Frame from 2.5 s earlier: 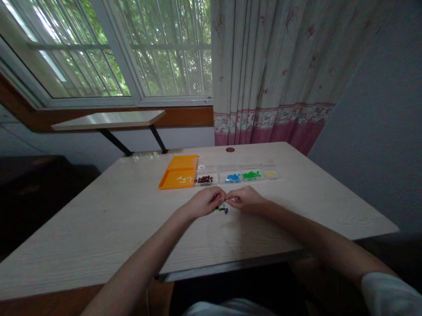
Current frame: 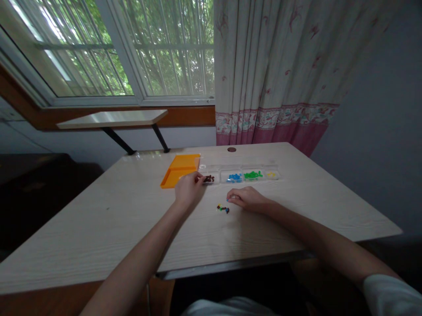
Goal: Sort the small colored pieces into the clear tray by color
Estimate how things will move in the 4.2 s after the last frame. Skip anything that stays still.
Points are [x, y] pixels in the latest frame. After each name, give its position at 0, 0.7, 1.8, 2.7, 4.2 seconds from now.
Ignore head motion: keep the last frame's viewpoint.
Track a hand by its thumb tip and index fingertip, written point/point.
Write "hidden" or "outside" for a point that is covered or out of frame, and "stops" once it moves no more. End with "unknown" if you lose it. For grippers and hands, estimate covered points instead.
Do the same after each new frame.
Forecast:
blue bead: [228, 200] [226, 195] [233, 184] [241, 176] hidden
left hand: [204, 176]/[201, 179] [224, 198]/[225, 199] [221, 201]/[214, 203] [214, 206]/[213, 206] [222, 196]/[224, 195]
right hand: [230, 200]/[228, 199] [229, 197]/[227, 195] [236, 186]/[233, 186] [244, 177]/[242, 175] [226, 194]/[227, 197]

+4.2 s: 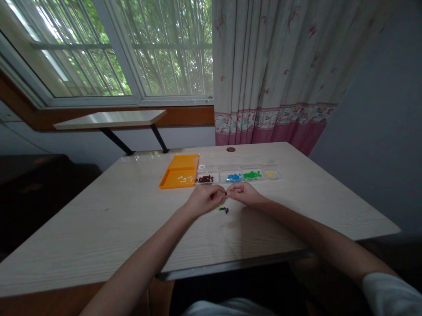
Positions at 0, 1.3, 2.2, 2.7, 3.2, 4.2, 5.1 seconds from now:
dark brown bead: [226, 193] [219, 182] hidden hidden hidden hidden hidden
yellow bead: hidden hidden [226, 198] [228, 191] [228, 193] [242, 176] [272, 172]
left hand: [222, 196]/[223, 195] [217, 185]/[217, 183] [215, 189]/[216, 188] [228, 193]/[228, 194] [228, 194]/[226, 196] [224, 215]/[230, 215] [223, 190]/[223, 192]
right hand: [226, 194]/[227, 197] [231, 205]/[228, 205] [230, 199]/[227, 199] [230, 193]/[227, 193] [230, 194]/[229, 193] [243, 176]/[242, 175] [276, 171]/[275, 171]

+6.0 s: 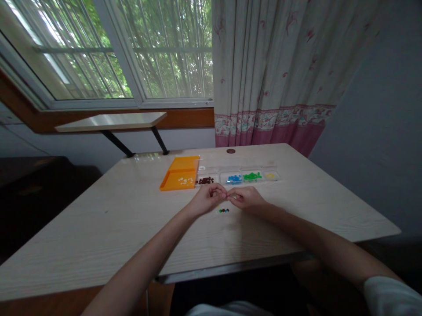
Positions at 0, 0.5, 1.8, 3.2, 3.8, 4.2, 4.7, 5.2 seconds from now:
blue bead: [227, 196] [227, 196] [234, 181] hidden hidden hidden hidden hidden
dark brown bead: hidden hidden hidden [226, 192] [227, 195] [227, 189] [216, 181] [216, 181]
left hand: [227, 196]/[226, 196] [228, 196]/[226, 196] [225, 204]/[227, 207] [226, 195]/[223, 193] [224, 195]/[226, 196] [225, 193]/[225, 192] [213, 183]/[213, 182] [205, 181]/[207, 179]
right hand: [230, 198]/[227, 196] [230, 199]/[227, 197] [237, 181]/[235, 180] [229, 194]/[226, 193] [236, 186]/[234, 185] [230, 193]/[228, 192] [229, 208]/[226, 208] [231, 212]/[227, 213]

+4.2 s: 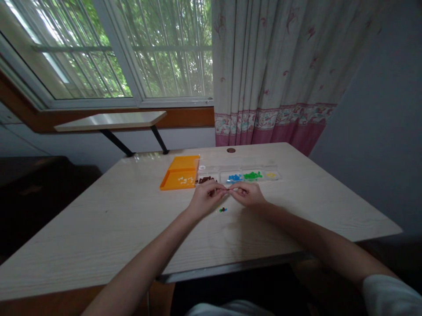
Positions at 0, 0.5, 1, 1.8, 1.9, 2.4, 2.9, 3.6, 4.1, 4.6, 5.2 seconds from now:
dark brown bead: [228, 189] [216, 180] [217, 181] [217, 181] [217, 181] [217, 181] [217, 181] [217, 181] [217, 181] hidden hidden
blue bead: [226, 209] [226, 209] [225, 211] [226, 197] [226, 197] [226, 195] [235, 184] [238, 182] hidden hidden hidden
left hand: [226, 193]/[226, 191] [213, 182]/[213, 182] [206, 181]/[208, 178] [224, 201]/[226, 199] [224, 200]/[226, 199] [224, 198]/[225, 198] [219, 202]/[227, 205] [221, 203]/[224, 205] [220, 202]/[223, 204] [224, 190]/[225, 190] [227, 191]/[226, 191]
right hand: [231, 193]/[229, 192] [230, 207]/[227, 208] [232, 212]/[228, 213] [230, 200]/[228, 198] [230, 200]/[228, 198] [230, 198]/[228, 196] [237, 186]/[236, 185] [240, 183]/[239, 181] [242, 174]/[241, 174] [227, 193]/[227, 192] [229, 193]/[228, 191]

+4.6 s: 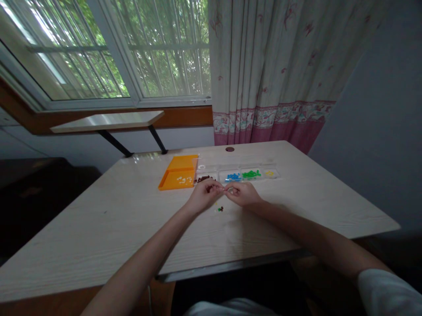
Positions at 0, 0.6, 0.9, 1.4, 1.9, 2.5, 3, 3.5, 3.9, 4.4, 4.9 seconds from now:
white bead: [225, 189] [224, 188] [224, 189] [216, 182] [203, 173] [193, 174] hidden hidden hidden hidden hidden
white bead: hidden hidden hidden hidden [222, 207] [225, 195] [225, 192] [225, 192] [225, 191] [217, 183] [217, 184]
left hand: [222, 189]/[223, 189] [225, 191]/[224, 190] [224, 190]/[223, 190] [215, 183]/[215, 183] [203, 177]/[203, 176] [193, 175]/[192, 176] [223, 193]/[224, 192] [223, 194]/[224, 194] [222, 195]/[222, 195] [215, 185]/[215, 184] [216, 185]/[216, 184]
right hand: [225, 192]/[225, 191] [227, 192]/[226, 191] [227, 191]/[226, 190] [227, 208]/[224, 207] [227, 208]/[224, 208] [227, 198]/[226, 196] [226, 194]/[226, 192] [225, 194]/[226, 192] [225, 194]/[227, 192] [225, 210]/[223, 208] [225, 210]/[222, 209]

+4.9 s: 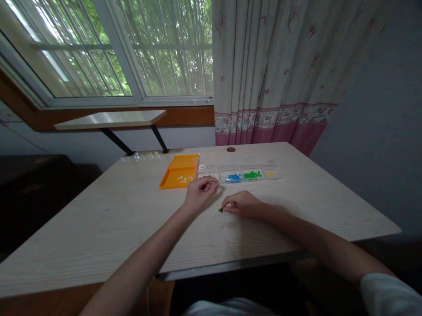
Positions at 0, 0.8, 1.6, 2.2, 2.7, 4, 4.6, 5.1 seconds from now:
white bead: [218, 183] [186, 177] hidden hidden hidden hidden hidden hidden
dark brown bead: [222, 209] [223, 207] [226, 193] [217, 181] hidden hidden hidden hidden
dark brown bead: [222, 212] [222, 212] [222, 212] [222, 212] [223, 208] [224, 194] [226, 190] [218, 179]
left hand: [217, 185]/[217, 184] [187, 178]/[186, 177] [225, 195]/[224, 197] [215, 184]/[216, 182] [216, 184]/[217, 182] [214, 187]/[215, 187] [221, 193]/[222, 192] [216, 183]/[216, 180]
right hand: [226, 210]/[223, 209] [227, 206]/[224, 206] [230, 195]/[227, 193] [223, 212]/[224, 209] [225, 207]/[223, 206] [228, 195]/[226, 194] [229, 193]/[227, 190] [223, 206]/[217, 205]

